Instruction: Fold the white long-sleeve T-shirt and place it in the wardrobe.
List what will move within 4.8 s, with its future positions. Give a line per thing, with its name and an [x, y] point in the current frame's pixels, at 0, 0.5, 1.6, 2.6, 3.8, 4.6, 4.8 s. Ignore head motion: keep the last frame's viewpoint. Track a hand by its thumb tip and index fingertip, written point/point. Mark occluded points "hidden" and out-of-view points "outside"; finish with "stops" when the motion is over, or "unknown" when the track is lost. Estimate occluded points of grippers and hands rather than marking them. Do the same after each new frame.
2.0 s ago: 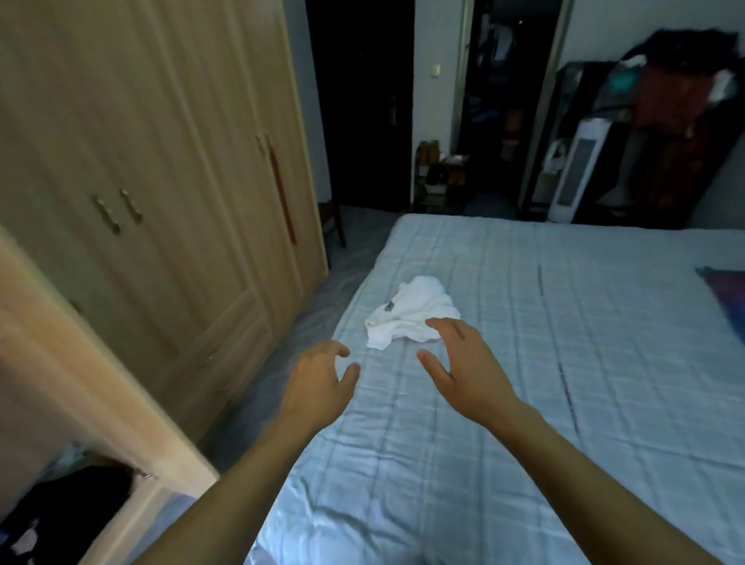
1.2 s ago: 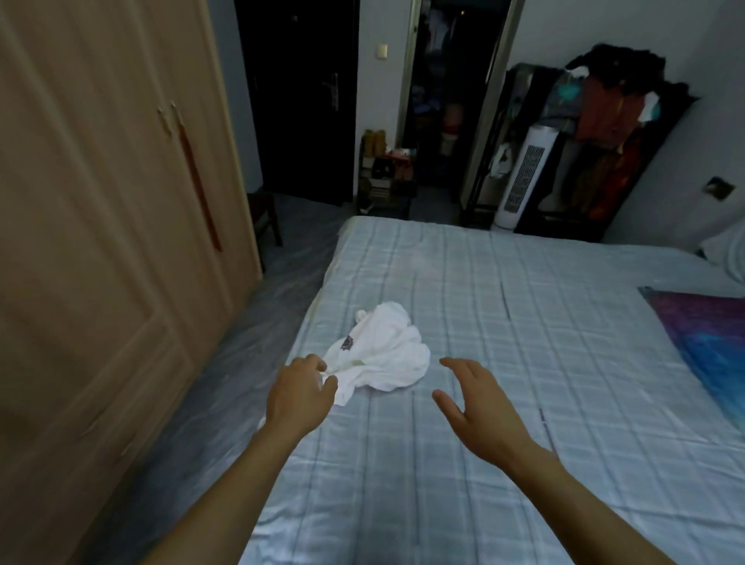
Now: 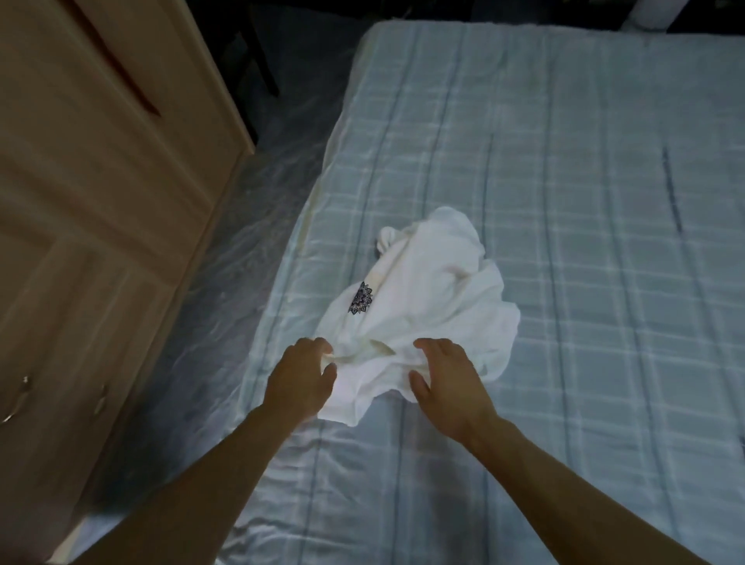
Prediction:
white long-sleeve T-shirt: [421, 312] [422, 310] outside hidden hidden hidden hidden
left hand: [333, 365]/[330, 352] [324, 369]/[321, 368] unknown
right hand: [413, 375]/[418, 349] [400, 340]/[409, 335] unknown

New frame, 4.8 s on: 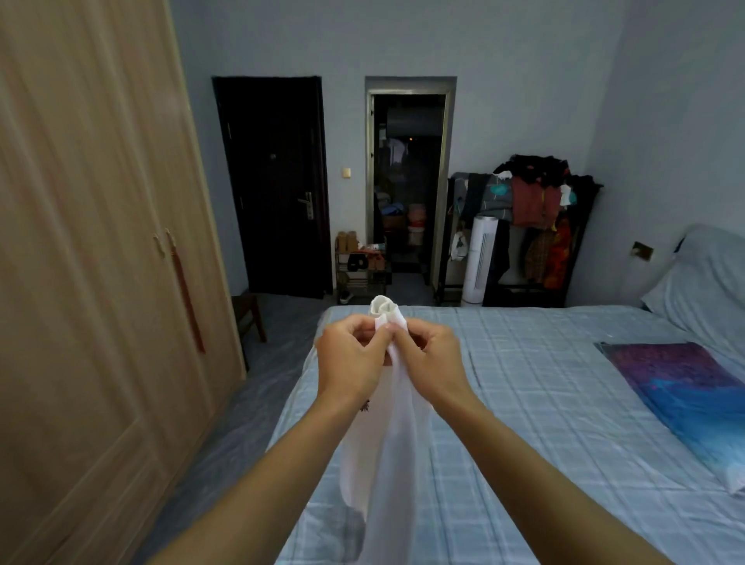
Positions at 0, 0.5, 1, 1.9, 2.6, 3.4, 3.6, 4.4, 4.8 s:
white long-sleeve T-shirt: [388, 440] [399, 473] [386, 484] [369, 493] [383, 466] [340, 505] [336, 509] [322, 485] [324, 487]
left hand: [392, 322]/[394, 329] [385, 390]/[376, 342] [400, 390]/[393, 381] [386, 361]/[378, 353] [350, 353]/[354, 344] [324, 376]/[327, 365] [325, 371]/[327, 360] [340, 355]/[333, 346] [329, 356]/[324, 347]
right hand: [392, 320]/[378, 337] [395, 374]/[394, 382] [419, 372]/[411, 363] [401, 469]/[406, 472] [461, 463]/[463, 467] [412, 477]/[415, 469] [388, 509]/[401, 480] [353, 482]/[362, 463] [379, 478]/[381, 481]

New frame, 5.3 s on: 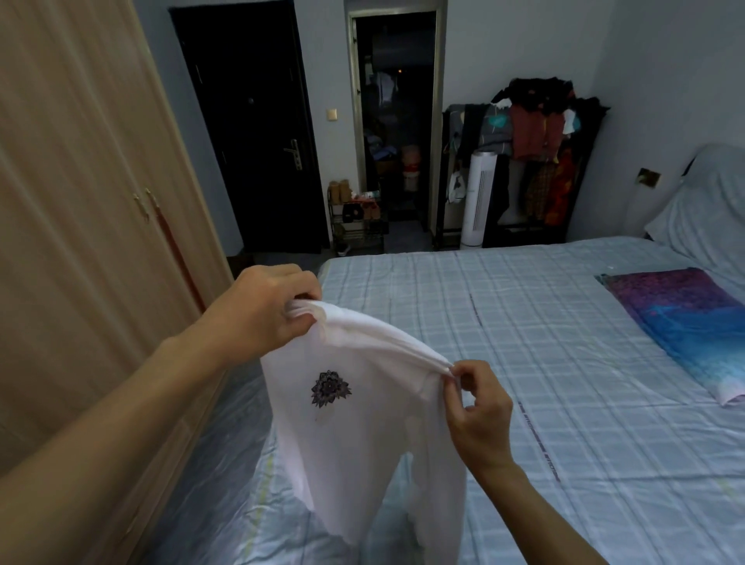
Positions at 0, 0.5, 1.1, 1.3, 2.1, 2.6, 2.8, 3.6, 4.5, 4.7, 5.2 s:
white long-sleeve T-shirt: [361, 414] [358, 424] [364, 396] [389, 373] [399, 283] [402, 458] [398, 502] outside [393, 510] [391, 500] [391, 492]
left hand: [313, 316]/[314, 308] [318, 315]/[322, 307] [299, 305]/[300, 299] [330, 285]/[328, 282] [360, 259]/[357, 257] [362, 510]/[357, 514] outside outside [365, 492]/[359, 469] [357, 445]/[355, 428] [343, 416]/[335, 420]
right hand: [452, 377]/[451, 374] [429, 380]/[426, 390] [469, 313]/[464, 314] [470, 290]/[465, 292] [457, 254]/[454, 253] [461, 495]/[466, 506] outside outside [391, 513]/[401, 482] stops

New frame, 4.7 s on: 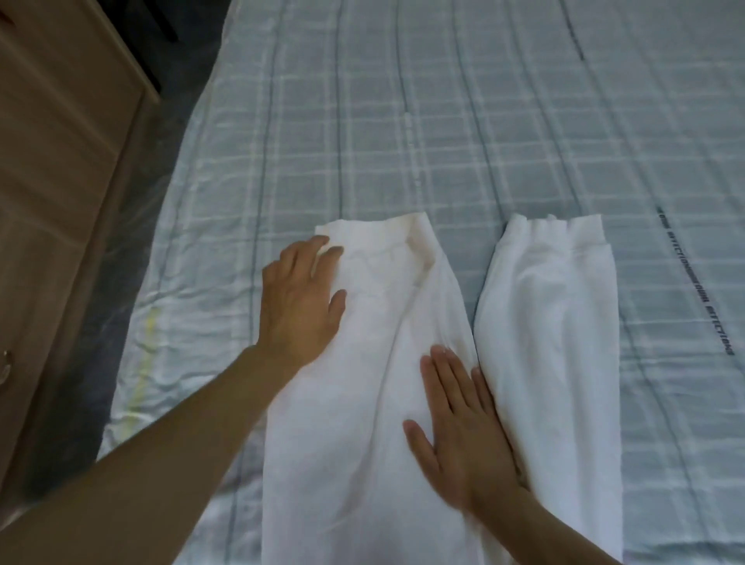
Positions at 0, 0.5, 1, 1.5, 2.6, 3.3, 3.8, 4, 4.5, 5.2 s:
white long-sleeve T-shirt: [413, 396] [412, 377] [405, 384] [409, 402] [433, 378] [439, 372] [453, 356] [455, 350] [470, 341] [494, 356]
left hand: [339, 292]/[333, 256] [305, 229]/[289, 237] [348, 299]/[353, 261] [325, 366]/[313, 314] [510, 301]/[518, 285] [593, 338]/[584, 298] [589, 255]/[582, 253] [592, 251]/[591, 240] [605, 253]/[624, 247] [724, 271]/[709, 275]
right hand: [411, 418]/[431, 360] [411, 419]/[430, 359] [378, 335]/[393, 287] [406, 314]/[422, 272] [549, 306]/[570, 308] [617, 305]/[633, 282] [608, 270]/[624, 281] [622, 258]/[626, 254] [644, 249]/[644, 259] [687, 267]/[675, 270]

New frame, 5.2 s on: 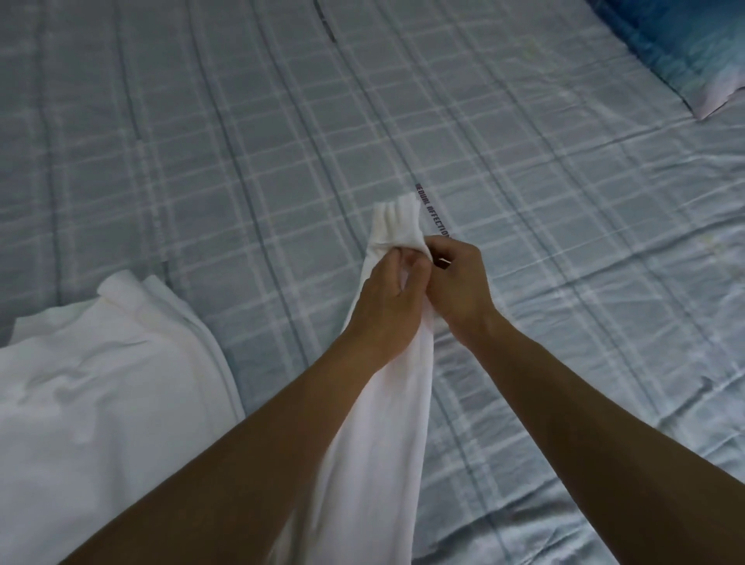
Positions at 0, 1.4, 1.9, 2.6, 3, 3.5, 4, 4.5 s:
white long-sleeve T-shirt: [221, 419] outside outside outside outside outside outside outside
left hand: [423, 256]/[429, 256] outside [120, 471]/[90, 416] outside/[163, 552] outside outside outside outside
right hand: [410, 254]/[402, 260] [78, 523]/[112, 437] [138, 542]/[157, 460] outside/[230, 539] outside outside outside outside

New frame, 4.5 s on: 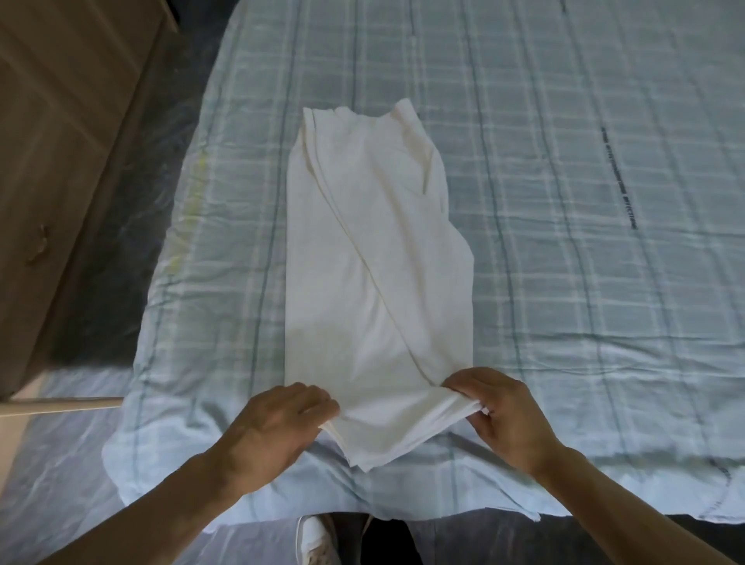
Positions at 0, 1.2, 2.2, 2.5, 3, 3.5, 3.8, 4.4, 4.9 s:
white long-sleeve T-shirt: [378, 291] [373, 197] [369, 192] [374, 193] [371, 187] [370, 185] [372, 183] [373, 222] [367, 199]
left hand: [304, 430]/[333, 412] [313, 142]/[300, 125] [359, 167]/[358, 134] [363, 165]/[361, 130] [354, 205]/[352, 172] [354, 265]/[348, 212] [310, 257]/[332, 228] [325, 295]/[338, 271] [307, 175]/[304, 169]
right hand: [454, 410]/[445, 389] [424, 138]/[435, 133] [384, 179]/[395, 146] [390, 153]/[401, 128] [393, 199]/[404, 164] [401, 258]/[406, 199] [430, 254]/[410, 210] [439, 276]/[419, 261] [416, 169]/[410, 154]

